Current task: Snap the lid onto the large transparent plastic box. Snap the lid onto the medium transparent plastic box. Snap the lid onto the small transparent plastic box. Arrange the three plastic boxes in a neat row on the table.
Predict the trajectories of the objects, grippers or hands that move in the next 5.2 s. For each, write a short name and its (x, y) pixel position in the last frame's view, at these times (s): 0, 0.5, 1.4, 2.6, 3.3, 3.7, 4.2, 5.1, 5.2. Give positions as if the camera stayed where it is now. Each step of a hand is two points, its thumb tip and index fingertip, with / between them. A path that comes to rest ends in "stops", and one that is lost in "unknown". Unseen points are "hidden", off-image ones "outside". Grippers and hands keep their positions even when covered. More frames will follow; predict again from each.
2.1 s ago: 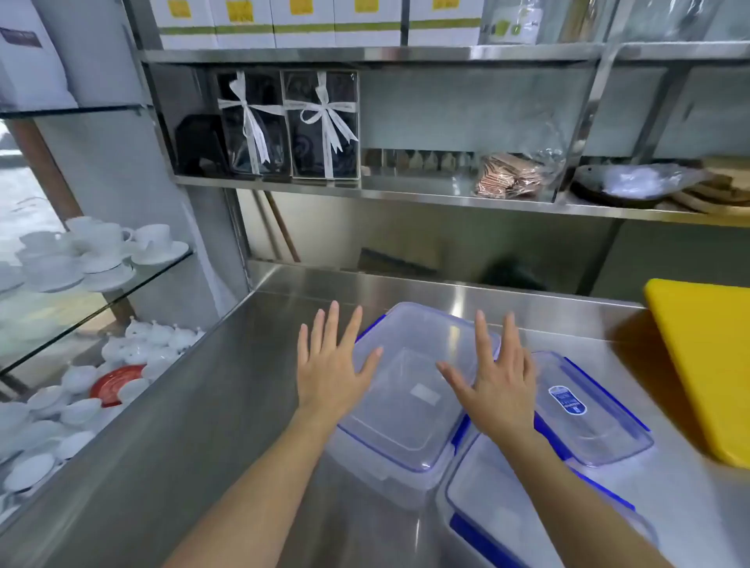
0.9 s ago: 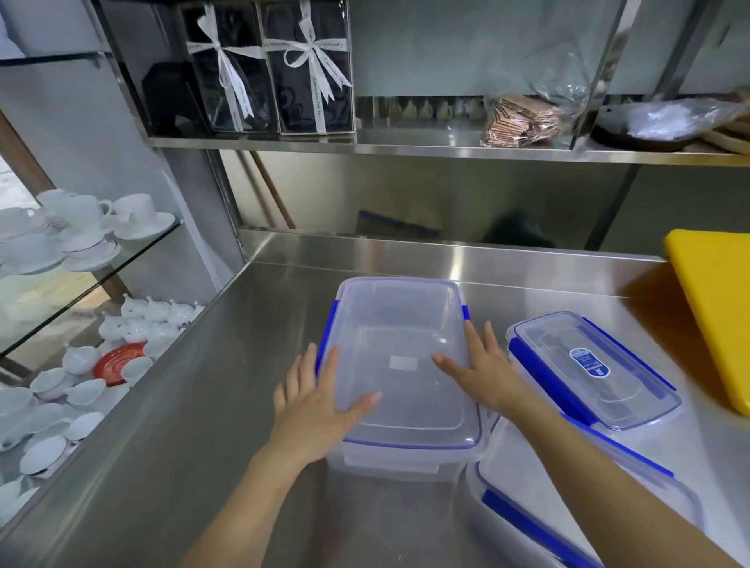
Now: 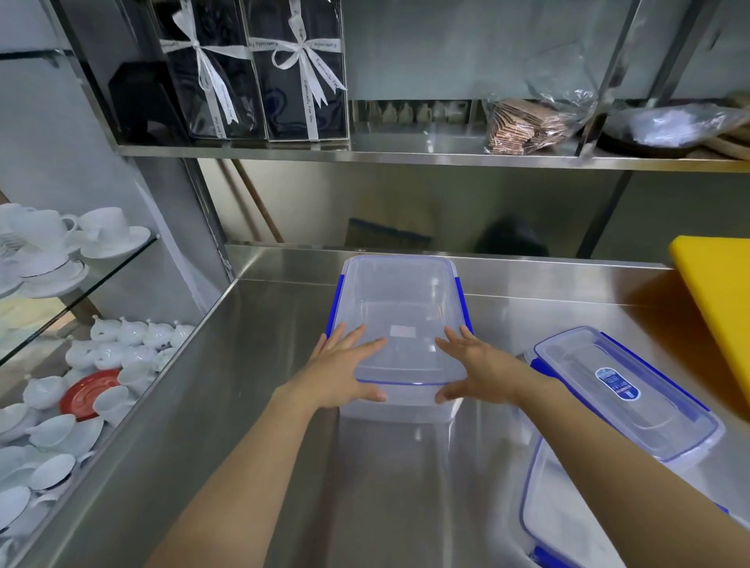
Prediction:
narrow clear plastic box with blue clips: (592, 515) (592, 515) (596, 523) (505, 511) (505, 511) (505, 511) (505, 511) (505, 511) (503, 523)
small clear plastic box with blue label: (621, 395) (621, 395) (621, 395) (611, 387) (618, 384) (632, 380) (648, 333) (650, 325) (650, 325)
left hand: (388, 394)/(386, 333) (378, 372)/(381, 333) (569, 542)/(511, 491) (627, 407)/(562, 368) (626, 385)/(584, 352) (681, 444)/(609, 351) (677, 367)/(636, 330) (557, 403)/(506, 361) (549, 429)/(473, 386)
right hand: (433, 396)/(433, 333) (431, 379)/(441, 330) (586, 468)/(581, 429) (627, 399)/(643, 375) (666, 379)/(693, 372) (692, 432)/(653, 380) (677, 367)/(673, 332) (606, 421)/(595, 401) (603, 467)/(585, 432)

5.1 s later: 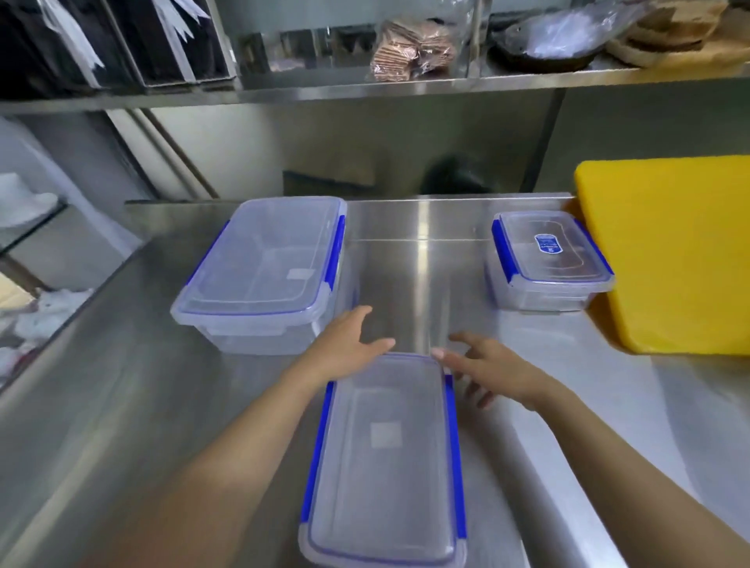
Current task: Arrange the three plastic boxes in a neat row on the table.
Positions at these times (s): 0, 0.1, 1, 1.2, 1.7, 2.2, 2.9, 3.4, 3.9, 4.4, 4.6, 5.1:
large clear plastic box with blue clips: (272, 267) (272, 267) (272, 267) (272, 267) (272, 267) (272, 267) (247, 277) (220, 279) (204, 284) stops
narrow clear plastic box with blue clips: (384, 457) (387, 454) (407, 388) (413, 340) (414, 269) (415, 256) (414, 257) (414, 257) (408, 253) (377, 251) stops
left hand: (397, 339)/(367, 302) (383, 363)/(336, 329) (377, 487)/(397, 359) (401, 408)/(396, 332) (391, 303)/(395, 273) (393, 286)/(396, 264) (218, 278)/(199, 260) (179, 270)/(157, 253) (380, 258)/(364, 254) (353, 269)/(348, 261) (365, 246)/(345, 234) (535, 266)/(504, 254)
right hand: (431, 352)/(446, 334) (412, 394)/(425, 365) (438, 486)/(413, 354) (444, 411)/(429, 318) (443, 306)/(440, 283) (440, 286)/(442, 262) (257, 286)/(281, 265) (242, 267)/(264, 275) (429, 265)/(463, 264) (392, 264)/(418, 270) (452, 251)/(470, 250) (560, 265)/(591, 276)

